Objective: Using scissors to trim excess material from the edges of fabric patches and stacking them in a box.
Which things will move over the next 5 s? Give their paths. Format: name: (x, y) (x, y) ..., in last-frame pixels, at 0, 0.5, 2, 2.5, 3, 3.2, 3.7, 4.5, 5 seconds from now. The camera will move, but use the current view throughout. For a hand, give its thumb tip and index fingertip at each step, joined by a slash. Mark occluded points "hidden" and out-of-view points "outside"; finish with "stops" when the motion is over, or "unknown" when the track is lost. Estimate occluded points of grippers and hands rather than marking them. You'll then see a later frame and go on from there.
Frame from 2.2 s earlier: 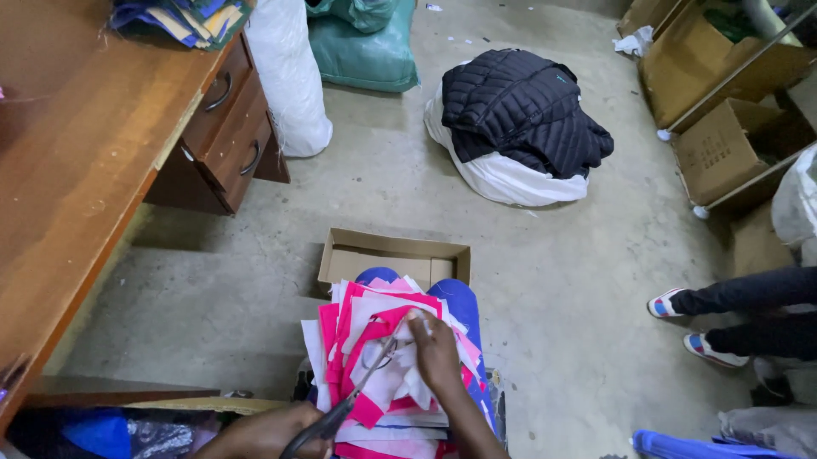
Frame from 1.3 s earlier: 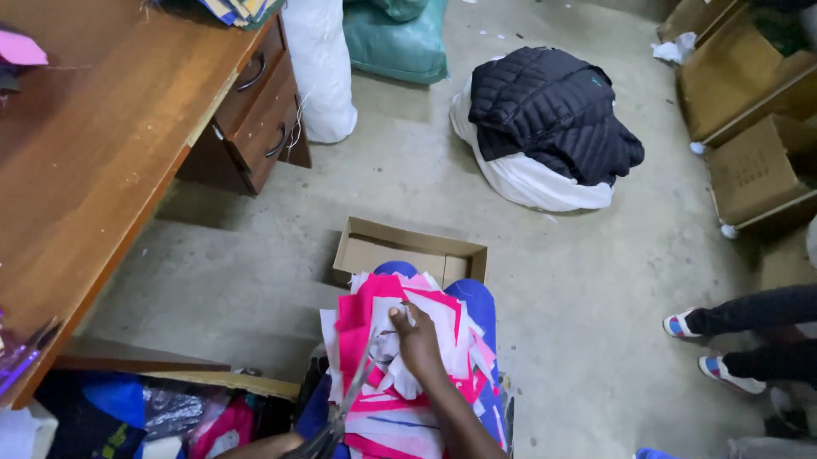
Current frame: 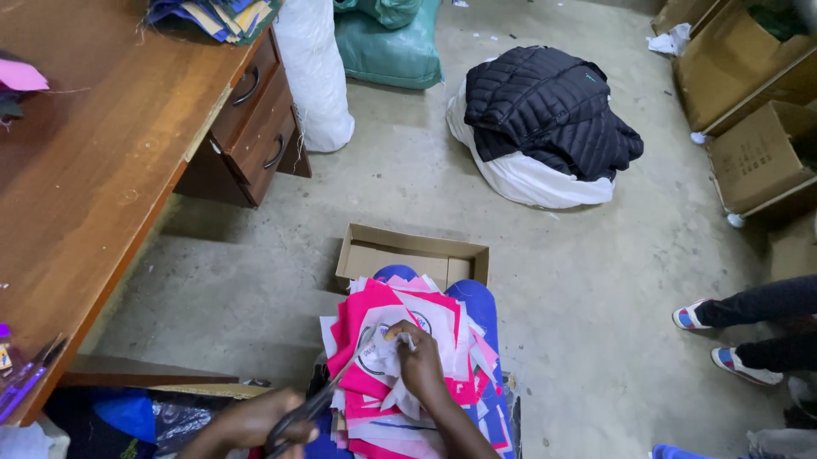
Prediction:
black-handled scissors: (331, 386) (298, 329) (359, 387) (342, 410) (362, 381) (348, 378) (379, 300) (379, 332) (384, 343)
pink fabric patch with round logo: (375, 344) (368, 353) (405, 362) (392, 366) (395, 370) (390, 369) (390, 367) (412, 370) (423, 373)
bunch of white fabric scraps: (401, 389) (393, 402) (410, 389) (402, 405) (406, 416) (411, 418) (407, 418) (417, 419) (418, 402)
left hand: (315, 436)/(298, 445) (312, 376)/(313, 381) (344, 446)/(335, 454) (332, 455)/outside (349, 425)/(353, 442) (332, 427)/(325, 440) (371, 336)/(370, 327) (390, 354)/(378, 349) (385, 386)/(383, 378)
right hand: (401, 340)/(389, 338) (372, 345)/(380, 344) (390, 338)/(395, 343) (383, 338)/(389, 361) (381, 354)/(391, 371) (392, 358)/(394, 344) (387, 362)/(387, 361) (384, 348)/(386, 371) (408, 348)/(425, 374)

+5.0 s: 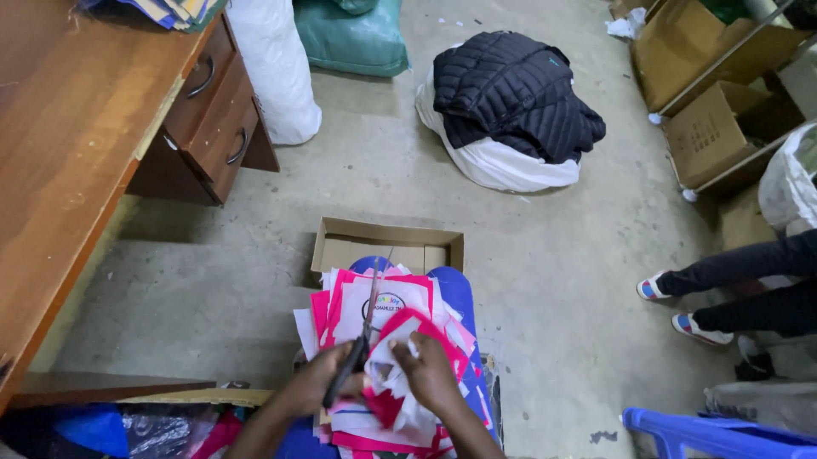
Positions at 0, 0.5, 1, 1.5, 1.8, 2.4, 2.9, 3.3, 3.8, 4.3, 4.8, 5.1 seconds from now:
black-handled scissors: (365, 334) (319, 429) (338, 396) (344, 388) (339, 385) (338, 384) (362, 317) (226, 393) (321, 259) (380, 344) (370, 350) (329, 264)
pink fabric patch with round logo: (406, 360) (393, 347) (395, 348) (386, 350) (375, 357) (360, 362) (365, 372) (270, 415) hidden hidden hidden hidden
bunch of white fabric scraps: (403, 389) (404, 376) (407, 382) (407, 387) (380, 361) (359, 380) (395, 372) (400, 366) (402, 362) (466, 291) (387, 275) (387, 275)
left hand: (369, 376)/(367, 369) (320, 445)/(312, 449) (323, 452)/(311, 457) (326, 438)/(326, 452) (308, 434)/(313, 448) (296, 422)/(296, 441) (339, 360)/(332, 333) (241, 407)/(249, 391) (332, 291)/(321, 274) (368, 391)/(359, 366) (354, 379)/(344, 367) (328, 315)/(325, 304)
right hand: (390, 337)/(409, 360) (384, 329)/(403, 324) (380, 333)/(391, 349) (370, 352)/(387, 372) (370, 389)/(371, 380) (358, 403)/(359, 401) (413, 368)/(390, 363) (405, 341)/(401, 340) (397, 373)/(402, 362) (447, 274)/(442, 279) (426, 266)/(422, 266) (428, 334)/(424, 320)

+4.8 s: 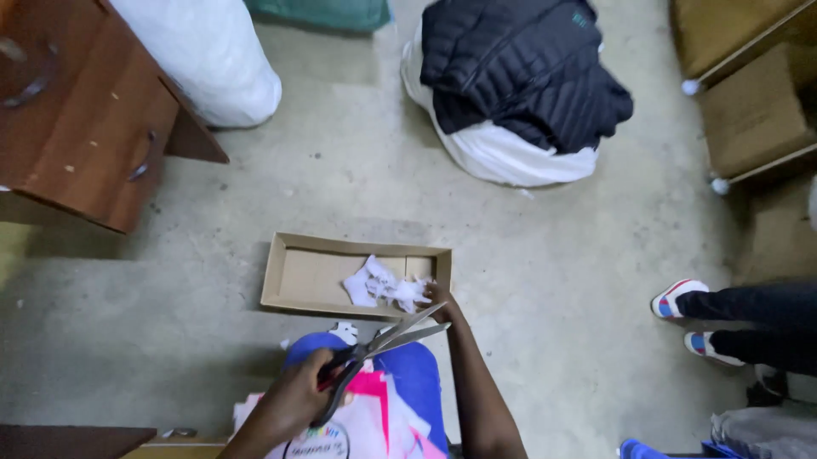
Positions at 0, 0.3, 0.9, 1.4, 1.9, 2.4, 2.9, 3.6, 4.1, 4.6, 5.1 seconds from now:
black-handled scissors: (366, 351) (332, 264) (336, 257) (408, 304) (330, 292) (326, 328) (331, 335) (311, 440) (340, 395) stops
pink logo patch with white backing sheet: (322, 441) (322, 441) (359, 376) (379, 405) (375, 355) (358, 355) (370, 369) (367, 353) (369, 349) (377, 351) (382, 349)
left hand: (349, 377)/(340, 365) (328, 313)/(326, 303) (332, 290)/(320, 283) (393, 330)/(396, 316) (340, 321)/(340, 327) (335, 370)/(322, 362) (346, 369)/(340, 364) outside (334, 444)/outside (330, 457)/outside (325, 452)/outside
right hand: (427, 274)/(424, 275) (423, 338)/(420, 325) (379, 393)/(378, 377) (377, 443)/(392, 439) (380, 379)/(387, 394) (350, 376)/(365, 378) (368, 361)/(374, 374) (381, 328)/(381, 328) (383, 336)/(387, 328) (383, 334)/(382, 335) (384, 334)/(378, 321)

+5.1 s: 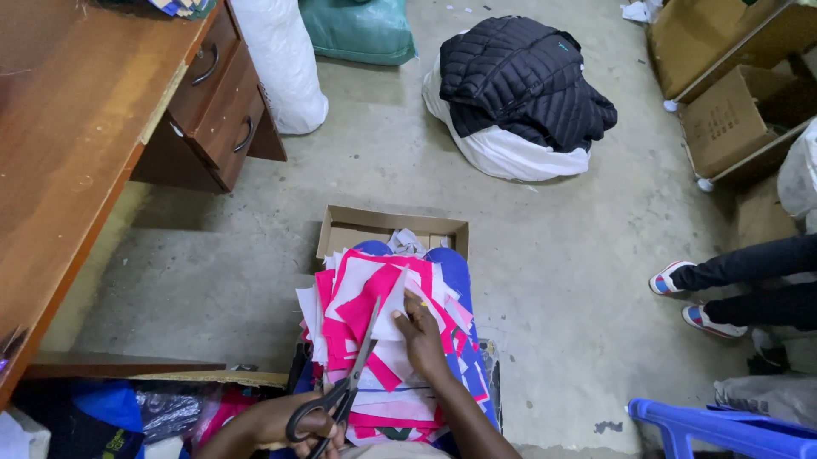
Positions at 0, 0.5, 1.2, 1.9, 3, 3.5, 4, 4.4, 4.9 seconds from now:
black-handled scissors: (354, 376) (359, 363) (354, 363) (350, 369) (337, 405) (344, 413) (374, 365) stops
pink logo patch with white backing sheet: (391, 315) (393, 317) (396, 320) (397, 322) (397, 317) (401, 317) (405, 311) stops
left hand: (341, 426)/(342, 444) (357, 407)/(356, 429) (352, 412)/(352, 423) (339, 421)/(336, 438) outside outside/(322, 453) (366, 417)/(363, 433) (371, 410)/(367, 426) (370, 412)/(365, 421)
right hand: (394, 310)/(388, 298) (385, 319)/(377, 301) (381, 319)/(373, 296) (384, 318)/(378, 299) (401, 320)/(404, 329) (406, 316)/(407, 327) stops

